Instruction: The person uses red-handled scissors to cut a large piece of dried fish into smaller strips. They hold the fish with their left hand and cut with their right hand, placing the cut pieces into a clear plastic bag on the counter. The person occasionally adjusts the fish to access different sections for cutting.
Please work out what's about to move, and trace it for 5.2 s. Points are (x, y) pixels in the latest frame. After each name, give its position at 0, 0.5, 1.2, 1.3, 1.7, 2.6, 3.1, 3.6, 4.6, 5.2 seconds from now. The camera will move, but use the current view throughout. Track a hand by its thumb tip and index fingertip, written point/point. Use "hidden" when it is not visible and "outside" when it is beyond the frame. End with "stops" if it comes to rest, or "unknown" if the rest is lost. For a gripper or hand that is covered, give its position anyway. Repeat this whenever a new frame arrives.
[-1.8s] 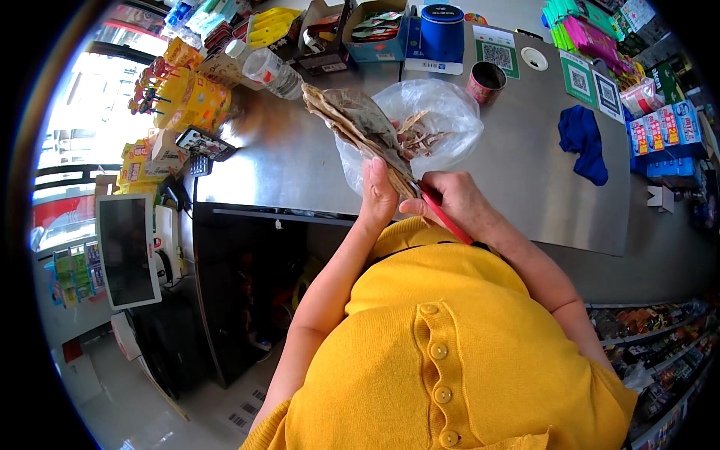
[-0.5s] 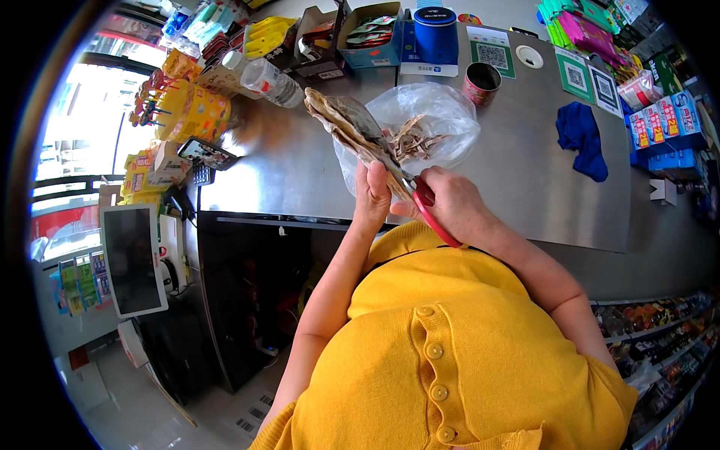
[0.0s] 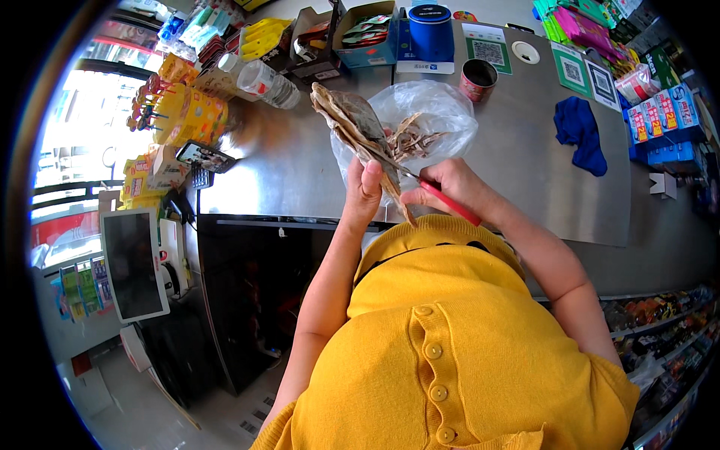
large piece of dried fish: (360, 135) (368, 138) (371, 137) (362, 134) (356, 135) (377, 143) (380, 134) (374, 136) (364, 136) (367, 138)
red-handled scissors: (425, 184) (449, 166) (435, 175) (440, 176) (430, 166) (421, 158) (425, 165) (432, 172) (426, 169) (427, 178)
left hand: (371, 162)/(384, 135) (386, 171)/(380, 137) (384, 157)/(361, 127) (376, 152)/(356, 129) (341, 140)/(375, 135) (357, 140)/(395, 138) (377, 146)/(405, 136) (375, 148)/(398, 138) (361, 149)/(380, 143) (379, 156)/(387, 138)
right hand: (402, 202)/(425, 195) (439, 179)/(472, 191) (420, 196)/(452, 182) (423, 196)/(450, 186) (411, 195)/(441, 162) (425, 172)/(438, 150) (430, 170)/(436, 159) (422, 180)/(434, 201) (403, 196)/(436, 170) (397, 189)/(427, 188)

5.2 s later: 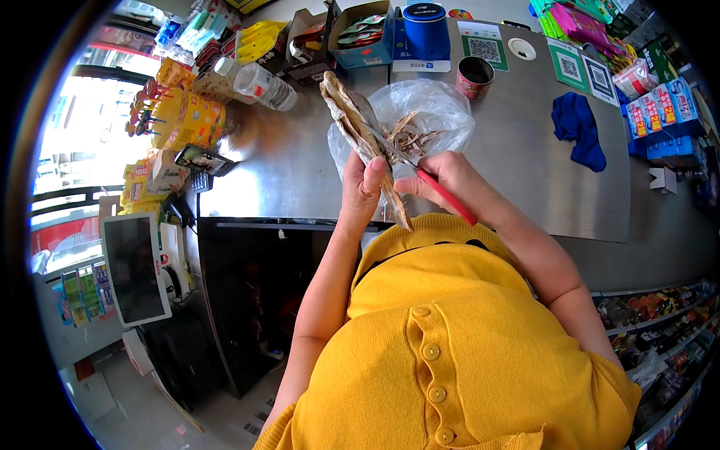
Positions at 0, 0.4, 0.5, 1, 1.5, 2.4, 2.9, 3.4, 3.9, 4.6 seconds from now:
large piece of dried fish: (364, 137) (362, 136) (362, 134) (367, 134) (361, 153) (362, 162) (370, 164) (371, 168) (372, 160) (360, 162)
red-handled scissors: (425, 177) (424, 174) (424, 174) (418, 177) (428, 127) (437, 124) (435, 130) (445, 153) (430, 168) (437, 178)
left hand: (376, 155)/(385, 137) (374, 160)/(378, 135) (372, 160)/(380, 136) (369, 150)/(384, 141) (345, 149)/(382, 149) (364, 167)/(378, 181) (371, 172)/(380, 188) (371, 180)/(380, 191) (363, 163)/(387, 172) (360, 167)/(374, 178)
right hand: (395, 188)/(425, 187) (423, 162)/(436, 208) (428, 157)/(438, 210) (440, 149)/(413, 212) (447, 130)/(450, 114) (454, 112)/(453, 108) (457, 119)/(458, 115) (444, 174)/(467, 147) (438, 147)/(433, 195) (444, 148)/(431, 204)

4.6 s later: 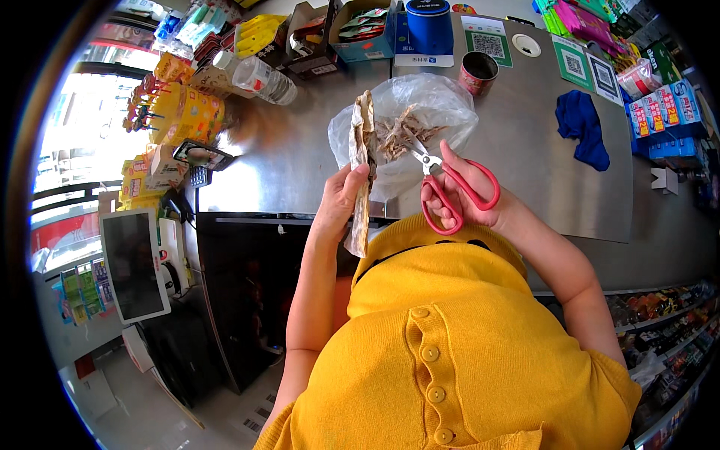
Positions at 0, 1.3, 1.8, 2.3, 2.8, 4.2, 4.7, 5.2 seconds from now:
large piece of dried fish: (361, 157) (375, 150) (374, 143) (356, 141) (369, 134) (366, 140) (358, 144) (354, 147)
red-handled scissors: (439, 174) (432, 170) (434, 168) (431, 188) (420, 182) (427, 178) (443, 170) (437, 175)
left hand: (361, 162)/(375, 173) (374, 155)/(396, 162) (360, 149)/(388, 146) (335, 144)/(375, 121) (382, 153)/(394, 125) (381, 165)/(398, 143) (368, 182)/(382, 161) (359, 182)/(381, 153)
right hand: (447, 144)/(433, 201) (414, 177)/(430, 197) (414, 187)/(438, 180) (443, 181)/(427, 220) (423, 182)/(414, 208) (442, 158)/(417, 212) (443, 148)/(460, 210) (444, 166)/(443, 214)

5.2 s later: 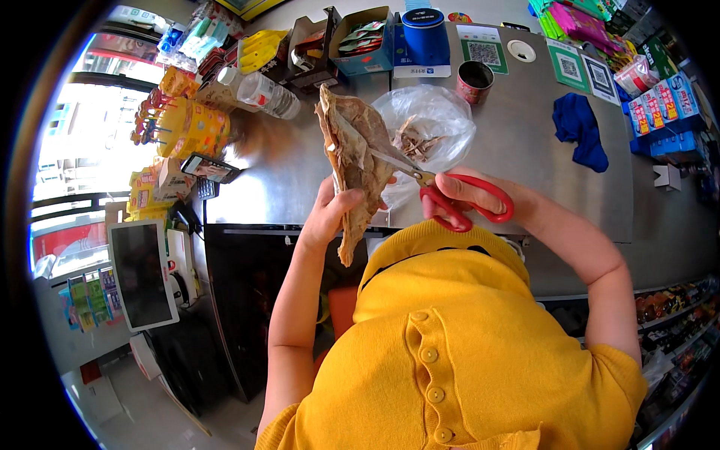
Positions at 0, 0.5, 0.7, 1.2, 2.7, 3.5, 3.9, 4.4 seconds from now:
large piece of dried fish: (356, 160) (368, 156) (366, 155) (359, 147) (370, 155) stops
red-handled scissors: (434, 184) (433, 188) (436, 187) (435, 181) (432, 179) (436, 183) (419, 188) (416, 185)
left hand: (360, 194)/(382, 165) (391, 172)/(371, 140) (391, 171)/(374, 142) (383, 167)/(365, 135) (398, 172)/(379, 140) (385, 183)/(366, 142) (387, 175)/(369, 140) (384, 169)/(367, 138)
right hand: (440, 176)/(442, 222) (438, 184)/(433, 221) (447, 175)/(439, 224) (444, 160)/(436, 219) (440, 149)/(428, 209) (433, 169)/(436, 219) (422, 171)/(417, 221) (404, 182)/(422, 213)

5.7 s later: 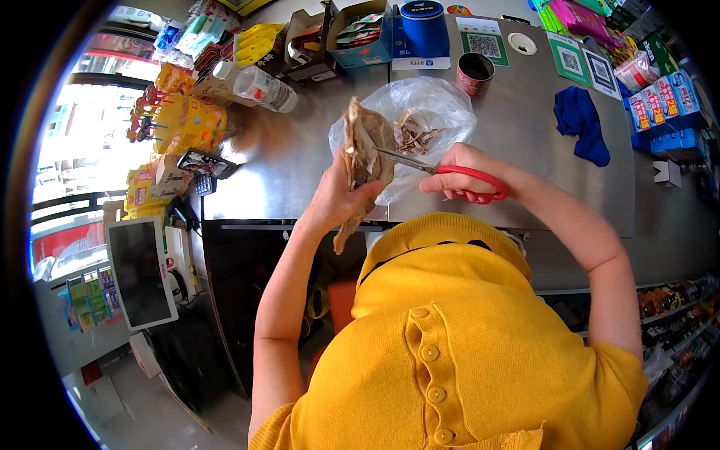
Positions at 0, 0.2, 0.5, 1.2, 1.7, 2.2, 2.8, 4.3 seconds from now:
large piece of dried fish: (364, 163) (367, 160) (351, 160) (364, 163) (376, 163) stops
red-handled scissors: (441, 171) (442, 168) (433, 159) (436, 139) (426, 136) (427, 155) (429, 163) (430, 157)
left hand: (379, 182)/(362, 147) (376, 185)/(359, 152) (368, 159)/(355, 136) (377, 166)/(365, 141) (391, 162)/(375, 134) (388, 169)/(370, 143) (395, 161)/(374, 129) (391, 167)/(374, 138)
right hand: (421, 190)/(457, 196) (426, 195)/(457, 179) (421, 188)/(445, 158) (444, 148)/(448, 128) (438, 132)/(440, 125) (425, 165)/(440, 156) (429, 149)/(436, 192) (420, 180)/(446, 150)

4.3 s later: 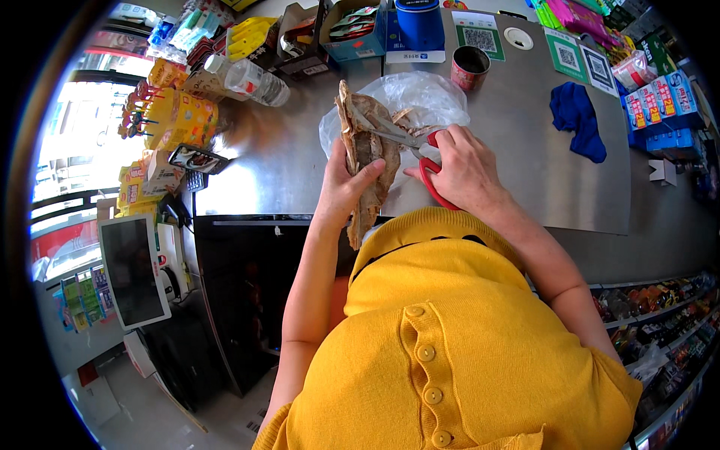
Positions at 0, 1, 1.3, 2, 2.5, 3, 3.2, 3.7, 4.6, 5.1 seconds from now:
right hand: (413, 174)/(439, 144) (426, 155)/(440, 137) (417, 158)/(434, 148) (422, 149)/(434, 131) (429, 155)/(434, 150) (411, 167)/(437, 141) (413, 173)/(444, 142) (410, 178)/(442, 148) (425, 161)/(432, 148) (423, 155)/(430, 143)

